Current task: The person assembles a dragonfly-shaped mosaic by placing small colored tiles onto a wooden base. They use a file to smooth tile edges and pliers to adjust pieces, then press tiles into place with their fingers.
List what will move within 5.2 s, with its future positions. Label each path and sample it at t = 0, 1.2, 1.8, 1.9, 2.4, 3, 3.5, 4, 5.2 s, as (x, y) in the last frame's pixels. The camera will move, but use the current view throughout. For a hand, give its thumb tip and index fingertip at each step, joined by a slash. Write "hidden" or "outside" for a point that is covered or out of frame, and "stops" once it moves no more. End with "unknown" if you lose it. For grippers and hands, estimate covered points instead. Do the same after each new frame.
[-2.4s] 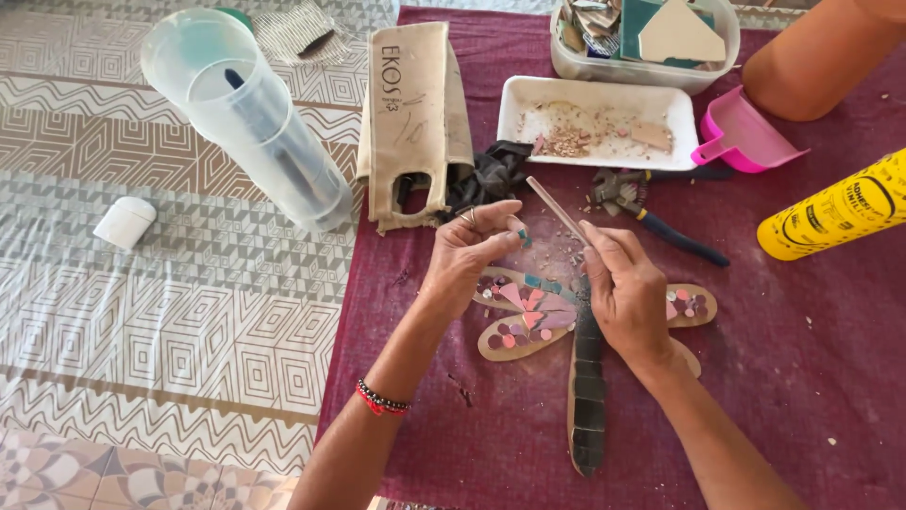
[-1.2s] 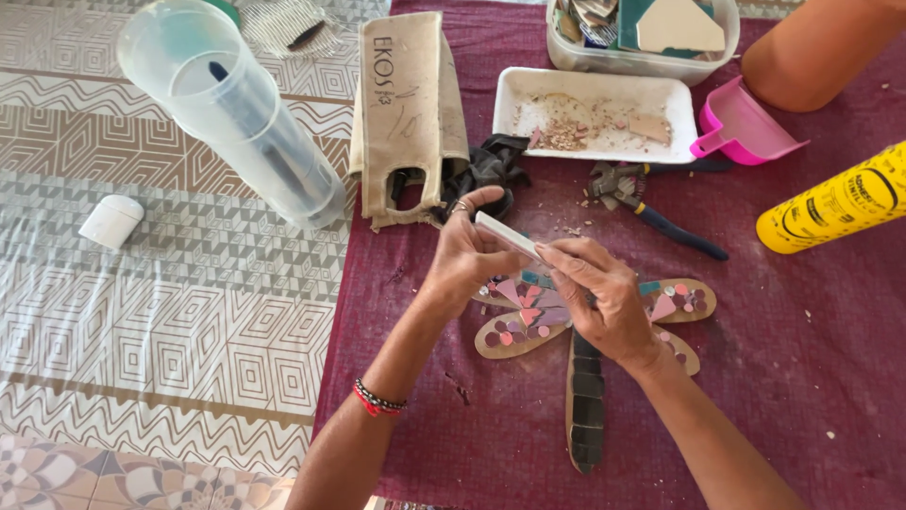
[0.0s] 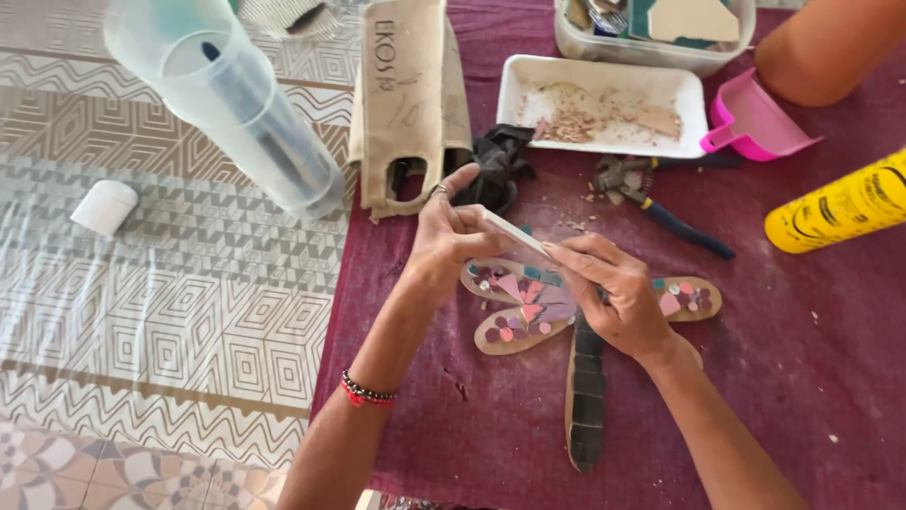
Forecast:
flat grey file: (535, 245) (528, 245) (549, 234) (560, 213) (575, 207) (538, 238) (539, 243) (539, 248) (558, 216)
left hand: (508, 242)/(476, 171) (522, 256)/(492, 176) (497, 218)/(455, 160) (506, 228)/(474, 171) (515, 220)/(511, 203) (528, 243)/(499, 194) (519, 242)/(491, 185) (512, 254)/(492, 174) (511, 218)/(507, 201)
right hand: (556, 269)/(541, 252) (550, 270)/(536, 255) (573, 257)/(556, 239) (591, 246)/(577, 223) (591, 245)/(580, 204) (552, 263)/(539, 236) (552, 266)/(539, 240) (557, 266)/(538, 246) (579, 246)/(565, 216)

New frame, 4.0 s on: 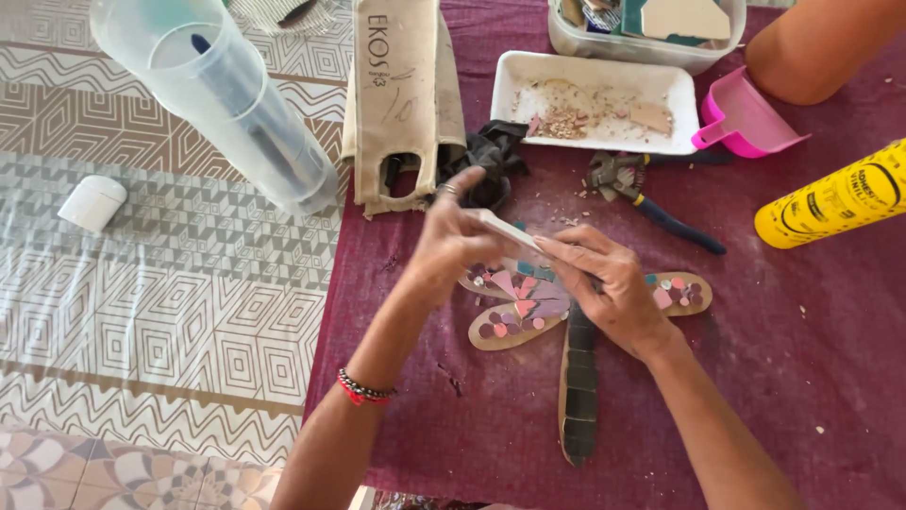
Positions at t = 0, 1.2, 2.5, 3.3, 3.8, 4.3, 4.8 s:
flat grey file: (532, 244) (552, 211) (539, 257) (589, 212) (599, 196) (608, 220) (608, 220)
small teal tile: hidden (503, 204) hidden (518, 234) (509, 220) (518, 244) (525, 266)
left hand: (506, 250)/(485, 170) (505, 214)/(501, 196) (523, 260)/(512, 206) (515, 243)/(488, 194) (506, 231)/(494, 196) (507, 258)/(516, 259) (511, 265)/(510, 267)
right hand: (550, 261)/(531, 242) (572, 241)/(559, 211) (560, 260)/(542, 252) (598, 227)/(586, 209) (606, 214)/(599, 193) (557, 243)/(542, 233) (543, 270)/(537, 218)

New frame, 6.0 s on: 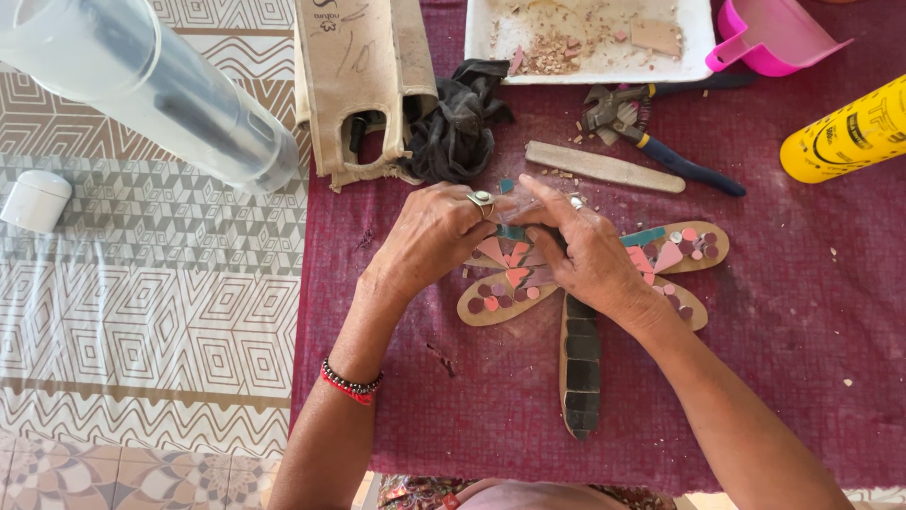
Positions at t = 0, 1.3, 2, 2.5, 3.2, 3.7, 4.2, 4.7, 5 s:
small teal tile: (514, 232) (535, 237) stops
small teal tile: (507, 186) (507, 186) (507, 186) (507, 186) (503, 165) (469, 195) (452, 185) (486, 211) (491, 216)
left hand: (494, 226)/(470, 231) (477, 224)/(516, 165) (459, 205)/(498, 188) (477, 191)/(507, 158) (514, 176)/(520, 150) (484, 211)/(478, 184) (454, 202)/(462, 181) (477, 214)/(485, 202) (480, 218)/(488, 212)
right hand: (531, 233)/(518, 178) (574, 236)/(532, 172) (574, 231)/(538, 172) (590, 188)/(587, 130) (726, 167)/(721, 134) (540, 206)/(523, 180) (515, 231)/(483, 169) (524, 206)/(498, 156) (523, 215)/(493, 165)

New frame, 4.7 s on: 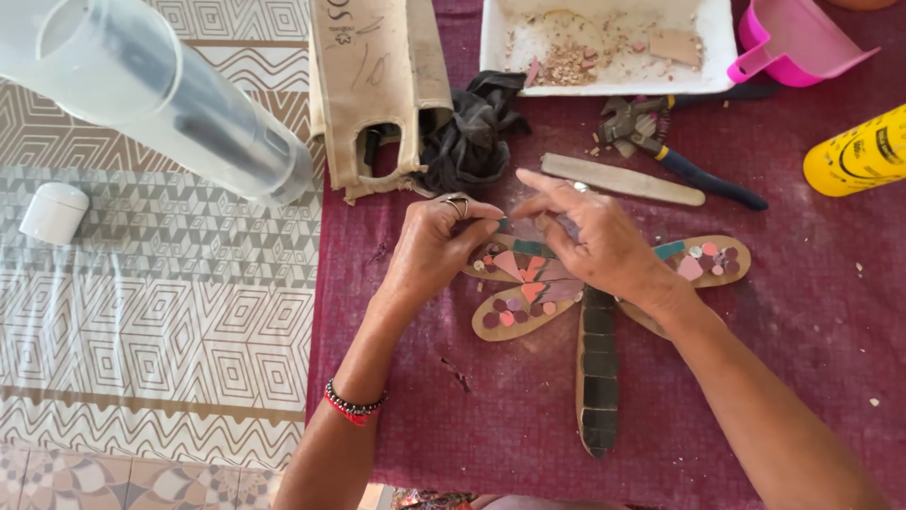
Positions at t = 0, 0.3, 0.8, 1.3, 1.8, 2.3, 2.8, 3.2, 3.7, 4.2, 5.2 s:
small teal tile: (503, 224) (507, 229) (504, 232) (506, 234) (504, 237) stops
left hand: (494, 227)/(502, 215) (497, 231)/(505, 225) (492, 232)/(500, 228) (488, 232)/(502, 225) (486, 231)/(502, 225) (483, 231)/(503, 216) (482, 236)/(506, 213) (480, 236)/(508, 210) (480, 234)/(508, 210) (445, 218)/(476, 205) (493, 235)/(503, 184)
right hand: (542, 220)/(516, 169) (541, 229)/(510, 178) (541, 227)/(509, 178) (543, 225)/(509, 182) (540, 229)/(505, 187) (546, 234)/(503, 183) (545, 230)/(504, 185) (550, 232)/(507, 185) (548, 232)/(505, 189) (548, 238)/(510, 178) (576, 207)/(557, 146)

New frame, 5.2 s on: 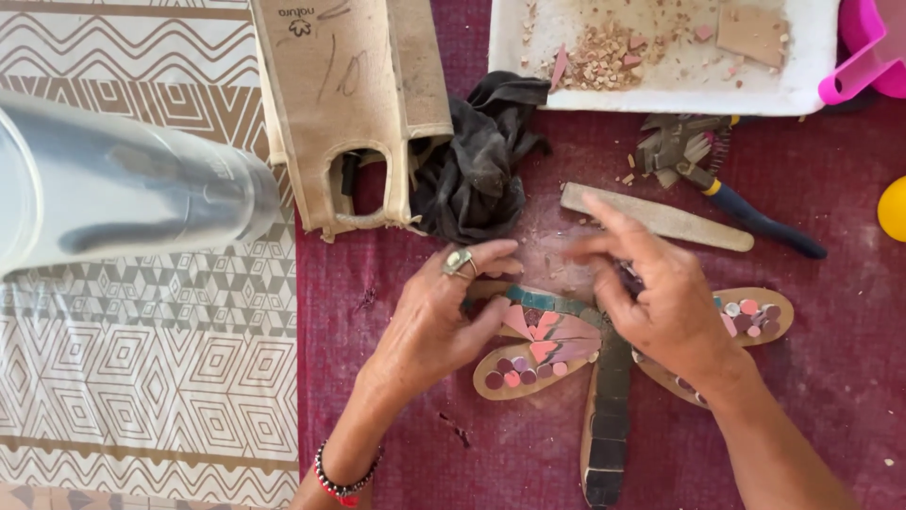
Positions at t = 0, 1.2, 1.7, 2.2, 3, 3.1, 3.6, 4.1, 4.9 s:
left hand: (498, 300)/(513, 245) (509, 298)/(515, 250) (521, 304)/(529, 248) (521, 306)/(543, 258) (549, 315)/(556, 267) (551, 316)/(558, 265) (554, 322)/(561, 264) (544, 310)/(560, 267) (460, 284)/(501, 243)
right hand: (599, 266)/(582, 194) (513, 360)/(531, 357) (576, 345)/(587, 337) (571, 332)/(571, 320) (594, 334)/(625, 290) (595, 330)/(624, 289) (601, 327)/(636, 285) (598, 329)/(642, 281) (598, 311)/(627, 264)

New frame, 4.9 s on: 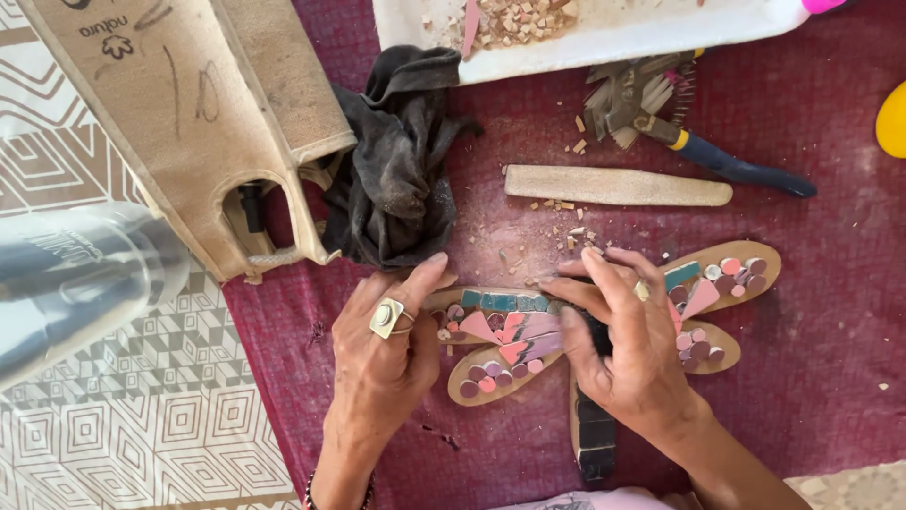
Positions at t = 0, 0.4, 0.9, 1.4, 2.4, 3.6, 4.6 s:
small teal tile: (471, 299) (471, 299) (490, 303) (576, 311) (553, 231) hidden hidden
blue-handled tile pliers: (682, 113) (682, 113) (682, 113) (682, 113) (689, 87) (688, 112) (701, 119)
left hand: (406, 307)/(437, 262) (423, 306)/(450, 267) (457, 314)/(492, 273) (591, 344)/(584, 306) (543, 243)/(549, 230) (554, 283)/(561, 277) (530, 303)/(532, 314)
right hand: (563, 310)/(585, 260) (540, 307)/(561, 260) (538, 304)/(576, 233) (596, 323)/(674, 236) (763, 149)/(789, 54) (714, 182)/(777, 47) (705, 198)/(810, 11)

